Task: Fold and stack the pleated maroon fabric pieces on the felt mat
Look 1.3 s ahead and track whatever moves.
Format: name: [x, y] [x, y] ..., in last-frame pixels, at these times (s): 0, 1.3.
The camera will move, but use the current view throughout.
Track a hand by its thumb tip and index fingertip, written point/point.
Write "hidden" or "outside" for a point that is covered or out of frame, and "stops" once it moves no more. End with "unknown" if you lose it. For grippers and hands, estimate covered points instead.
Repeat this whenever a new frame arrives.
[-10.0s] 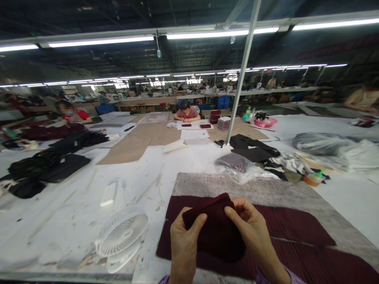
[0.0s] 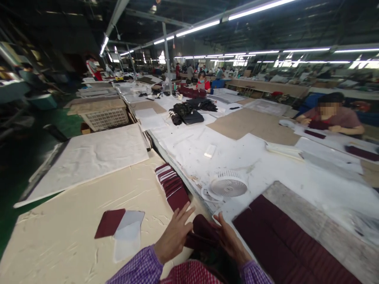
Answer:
stack of maroon fabric pieces: [204, 232] [239, 193]
left hand: [182, 235]/[193, 235] [221, 189]/[234, 188]
right hand: [217, 210]/[207, 211] [287, 203]/[295, 187]

